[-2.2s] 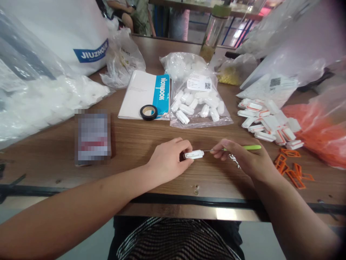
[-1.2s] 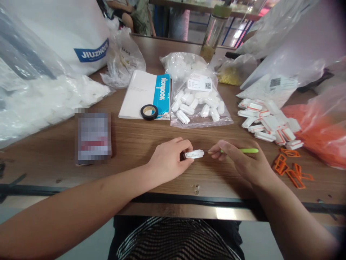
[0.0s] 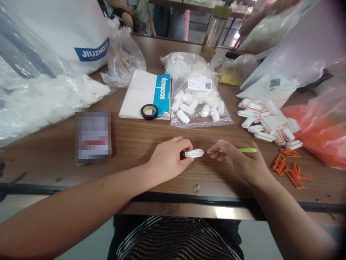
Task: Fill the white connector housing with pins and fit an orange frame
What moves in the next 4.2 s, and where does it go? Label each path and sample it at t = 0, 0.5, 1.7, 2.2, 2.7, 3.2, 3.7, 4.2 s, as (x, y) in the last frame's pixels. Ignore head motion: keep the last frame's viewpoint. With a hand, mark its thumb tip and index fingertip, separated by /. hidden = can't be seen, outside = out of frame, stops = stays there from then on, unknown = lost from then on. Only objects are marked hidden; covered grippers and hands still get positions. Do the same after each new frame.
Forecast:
green-handled pick tool: (238, 150) (240, 150) (239, 152) (240, 154) (239, 154) (237, 153) (239, 153) (236, 159)
right hand: (218, 142)/(211, 152) (221, 141)/(214, 151) (219, 144)/(213, 153) (220, 145)/(213, 155) (220, 146)/(212, 154) (218, 145)/(210, 155) (220, 145)/(213, 154) (216, 151)/(210, 159)

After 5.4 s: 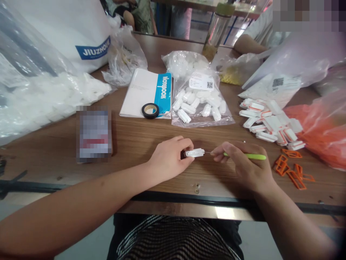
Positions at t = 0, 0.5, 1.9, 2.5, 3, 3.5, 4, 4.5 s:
green-handled pick tool: (244, 155) (243, 154) (240, 153) (240, 155) (242, 157) (232, 158) (250, 150) (221, 155)
right hand: (222, 145)/(214, 155) (224, 144)/(216, 154) (220, 144)/(213, 153) (222, 145)/(213, 154) (223, 145)/(211, 154) (213, 149)/(206, 159) (229, 140)/(220, 147) (225, 149)/(214, 143)

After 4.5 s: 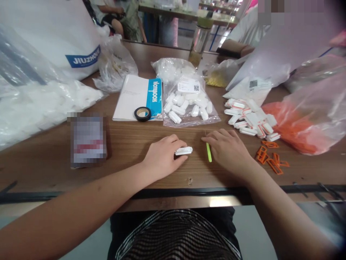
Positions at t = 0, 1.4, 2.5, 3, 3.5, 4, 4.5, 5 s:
white connector housing: (184, 151) (202, 137) (203, 140) (203, 142) (202, 140) (202, 141) (201, 140) (203, 144)
green-handled pick tool: (209, 149) (217, 152) stops
orange plastic frame: hidden hidden hidden hidden hidden (267, 144) (269, 142) (219, 134)
left hand: (185, 156)/(186, 149) (205, 138)/(205, 138) (205, 139)/(206, 136) (206, 142)/(207, 133) (205, 145)/(204, 141) (205, 145)/(203, 140) (205, 143)/(203, 138) (206, 144)/(208, 136)
right hand: (212, 144)/(203, 140) (252, 155)/(252, 157) (249, 152)/(249, 155) (227, 137)/(226, 140) (244, 142)/(243, 145) (272, 145)/(273, 145) (270, 139)/(269, 142) (228, 143)/(226, 140)

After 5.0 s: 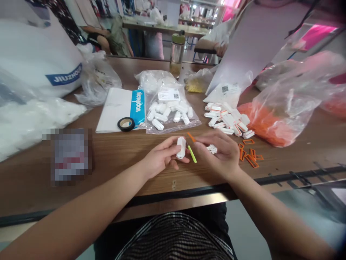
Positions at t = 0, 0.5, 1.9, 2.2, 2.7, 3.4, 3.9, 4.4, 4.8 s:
orange plastic frame: (191, 137) (186, 144) (188, 150) (189, 148) (189, 151) (184, 148) (182, 146) stops
left hand: (182, 147)/(186, 140) (183, 148)/(187, 141) (185, 155)/(186, 142) (185, 155)/(187, 142) (187, 157)/(189, 144) (186, 155)/(185, 142) (183, 148)/(182, 137) stops
right hand: (200, 145)/(197, 142) (192, 156)/(186, 152) (189, 153)/(194, 142) (188, 154)/(189, 144) (190, 151)/(191, 143) (187, 151)/(185, 141) (185, 153)/(183, 142) (186, 150)/(185, 145) (184, 151)/(186, 151)

